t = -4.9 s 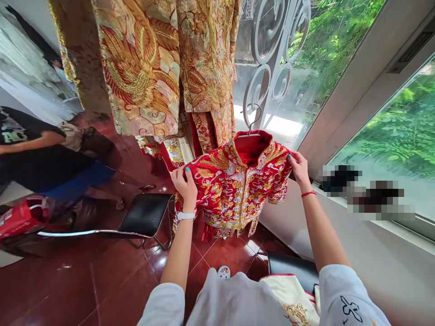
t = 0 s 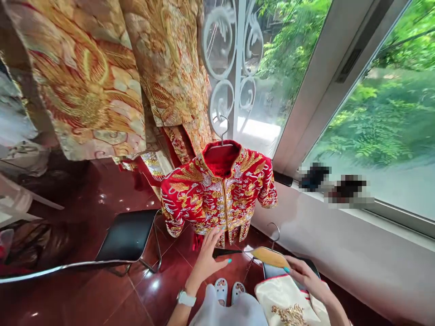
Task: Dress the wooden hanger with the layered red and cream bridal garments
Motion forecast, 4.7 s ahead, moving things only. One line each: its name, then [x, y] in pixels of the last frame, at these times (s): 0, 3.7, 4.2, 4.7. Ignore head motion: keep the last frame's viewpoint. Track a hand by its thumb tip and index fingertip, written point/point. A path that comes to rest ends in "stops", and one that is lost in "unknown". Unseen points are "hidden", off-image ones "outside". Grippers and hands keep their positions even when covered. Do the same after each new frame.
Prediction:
wooden hanger with black arms: [269, 256] [218, 157] stops
cream bridal skirt with red trim: [287, 304] hidden hidden outside
left hand: [224, 258]/[223, 235] [222, 269]/[223, 265] [237, 266]/[240, 261] outside

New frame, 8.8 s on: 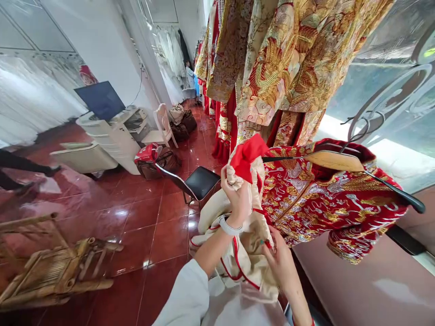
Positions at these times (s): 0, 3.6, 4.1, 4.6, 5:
wooden hanger with black arms: [336, 160] [326, 160] [335, 164] [330, 164] [325, 160]
cream bridal skirt with red trim: [246, 226] [272, 224] [288, 210] [288, 218] [287, 222]
left hand: [245, 172]/[241, 163] [241, 174]/[246, 172] [241, 152]/[248, 155] [278, 156]/[283, 155] [283, 158]/[281, 156]
right hand: [262, 246]/[264, 227] [365, 202]/[383, 187] [376, 195]/[402, 192] [370, 212]/[395, 200] [370, 207]/[386, 189]

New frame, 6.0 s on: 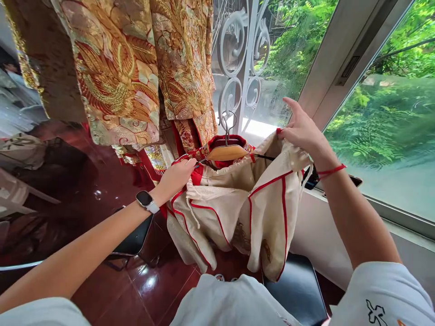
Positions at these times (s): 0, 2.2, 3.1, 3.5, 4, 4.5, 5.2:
cream bridal skirt with red trim: [238, 210] [211, 206] [222, 208] [226, 209] [227, 213] [227, 206] [225, 210]
right hand: [277, 132]/[283, 100] [258, 172]/[239, 154] [277, 175]/[275, 156] [294, 174]/[296, 176] [278, 176]/[281, 170] [267, 175]/[270, 179] [267, 167]/[254, 153]

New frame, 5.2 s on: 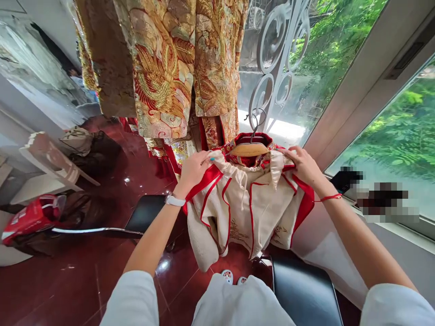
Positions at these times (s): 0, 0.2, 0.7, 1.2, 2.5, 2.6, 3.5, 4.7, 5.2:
left hand: [208, 156]/[211, 158] [202, 139]/[203, 146] [227, 166]/[226, 152] [241, 198]/[242, 198] [252, 216]/[254, 218] [253, 218]/[255, 219] [260, 228]/[261, 228] [249, 229]/[252, 227] [250, 222]/[250, 220]
right hand: [291, 168]/[279, 152] [293, 171]/[277, 157] [287, 172]/[276, 154] [260, 207]/[260, 194] [259, 219]/[258, 220] [258, 218]/[258, 220] [265, 223]/[264, 225] [249, 219]/[250, 227] [250, 206]/[253, 215]

